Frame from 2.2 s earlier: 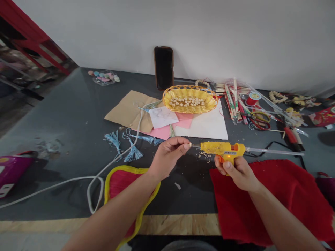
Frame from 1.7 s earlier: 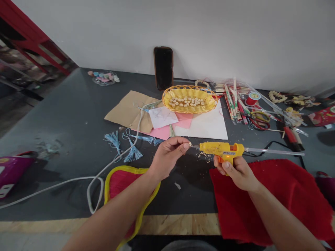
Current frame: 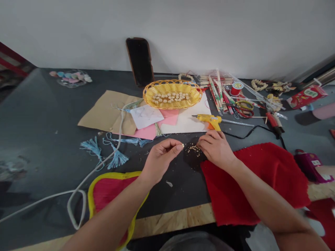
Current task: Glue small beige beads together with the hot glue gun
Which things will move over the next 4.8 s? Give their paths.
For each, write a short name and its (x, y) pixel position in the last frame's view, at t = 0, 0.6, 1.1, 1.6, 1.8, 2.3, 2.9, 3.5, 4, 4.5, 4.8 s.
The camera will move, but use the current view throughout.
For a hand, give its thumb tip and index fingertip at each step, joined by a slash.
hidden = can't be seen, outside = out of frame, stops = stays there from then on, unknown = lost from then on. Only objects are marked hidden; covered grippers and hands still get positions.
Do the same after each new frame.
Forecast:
small cluster of glued beige beads: (183, 146) (185, 147) (192, 157) (192, 157) (192, 156) (193, 157) (193, 158) (195, 160) stops
left hand: (183, 146)/(183, 148) (185, 148)/(184, 150) (194, 157)/(192, 158) (192, 157)/(192, 158) (192, 157)/(192, 158) (193, 157)/(193, 159) (193, 157)/(193, 159) (195, 159)/(193, 164) stops
right hand: (200, 145)/(199, 146) (200, 144)/(198, 146) (197, 157)/(194, 158) (196, 157)/(193, 156) (197, 157)/(195, 155) (197, 158)/(197, 159) (197, 157)/(196, 159) (195, 162)/(194, 158) stops

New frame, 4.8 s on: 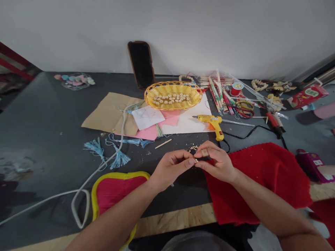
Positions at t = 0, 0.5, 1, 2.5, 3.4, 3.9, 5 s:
right hand: (196, 164)/(195, 158) (198, 164)/(194, 157) (198, 162)/(195, 159) (197, 165)/(196, 163) (198, 165)/(196, 162) (198, 168)/(197, 167) (199, 168)/(199, 167)

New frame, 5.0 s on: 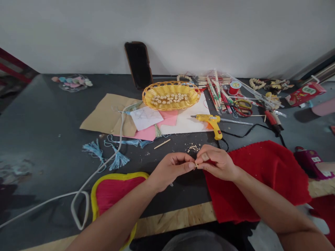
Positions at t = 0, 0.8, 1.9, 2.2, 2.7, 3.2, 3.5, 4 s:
yellow hot glue gun: (211, 121) (211, 121) (211, 121) (211, 121) (211, 121) (211, 121) (211, 123) (218, 114)
small cluster of glued beige beads: (196, 165) (195, 163) (182, 148) (185, 150) stops
left hand: (198, 165)/(195, 168) (196, 163)/(195, 167) (184, 149)/(183, 152) stops
right hand: (198, 167)/(197, 166) (197, 166)/(195, 163) (217, 141)/(213, 144) (233, 126)/(231, 136) (223, 130)/(221, 135) (218, 131)/(220, 125) (218, 133)/(219, 128) (222, 133)/(221, 125)

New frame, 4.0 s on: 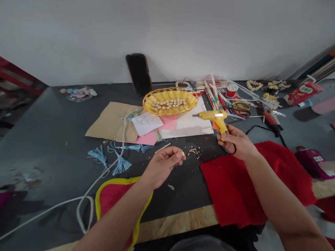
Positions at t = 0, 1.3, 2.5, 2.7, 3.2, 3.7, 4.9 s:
yellow hot glue gun: (216, 117) (209, 145) (208, 145) (208, 145) (208, 144) (207, 124) (208, 125)
small cluster of glued beige beads: (183, 154) (177, 150) (177, 150) (177, 150) (176, 148) (176, 149) (183, 152)
left hand: (184, 154)/(183, 156) (176, 150)/(176, 153) (177, 150)/(177, 153) (176, 150)/(177, 153) (176, 149)/(176, 151) (176, 149)/(176, 152) (183, 153)/(182, 156)
right hand: (220, 135)/(219, 127) (217, 154)/(211, 164) (216, 154)/(210, 164) (217, 154)/(211, 164) (218, 150)/(209, 156) (212, 131)/(212, 126) (198, 156)/(197, 158)

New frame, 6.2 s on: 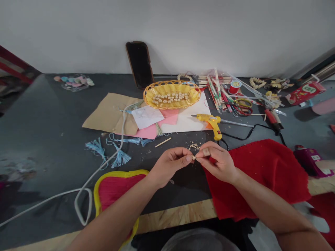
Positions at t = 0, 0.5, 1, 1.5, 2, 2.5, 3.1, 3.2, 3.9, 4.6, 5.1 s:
yellow hot glue gun: (211, 120) (211, 120) (211, 120) (211, 120) (211, 120) (211, 120) (211, 120) (211, 120) (210, 122) (216, 134) (214, 138)
small cluster of glued beige beads: (194, 158) (194, 160) (195, 165) (196, 163) (195, 162) (195, 163) (181, 144) (180, 143) (181, 145) (179, 145) (174, 140)
left hand: (194, 157)/(193, 161) (195, 159)/(193, 163) (197, 164)/(193, 169) (195, 160)/(194, 165) (196, 162)/(193, 166) (196, 163)/(191, 166) (181, 144)/(179, 149) (180, 144)/(178, 147) (181, 146)/(179, 149) (180, 145)/(179, 149) (173, 140)/(173, 145)
right hand: (199, 158)/(197, 159) (199, 159)/(197, 161) (197, 169)/(191, 161) (196, 165)/(194, 161) (195, 166)/(195, 160) (195, 169)/(194, 161) (218, 133)/(215, 133) (219, 132)/(218, 130) (216, 134)/(219, 126) (227, 134)/(223, 128) (224, 147)/(216, 144)

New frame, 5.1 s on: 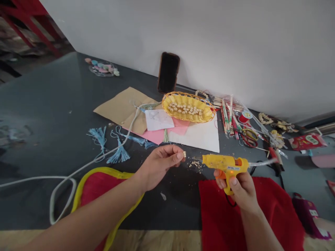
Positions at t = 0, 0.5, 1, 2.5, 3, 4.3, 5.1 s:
yellow hot glue gun: (226, 165) (221, 166) (221, 166) (221, 166) (220, 164) (213, 141) (213, 141)
small cluster of glued beige beads: (184, 154) (186, 157) (186, 159) (187, 159) (185, 156) (187, 159) (195, 171)
left hand: (184, 154)/(181, 159) (186, 157)/(184, 161) (186, 158)/(184, 162) (186, 158)/(185, 163) (186, 157)/(183, 161) (189, 160)/(184, 163) (196, 173)/(192, 175)
right hand: (232, 177)/(223, 170) (229, 178)/(217, 179) (227, 177)/(217, 181) (227, 177)/(218, 183) (227, 174)/(219, 175) (190, 166)/(191, 165) (201, 174)/(198, 174)

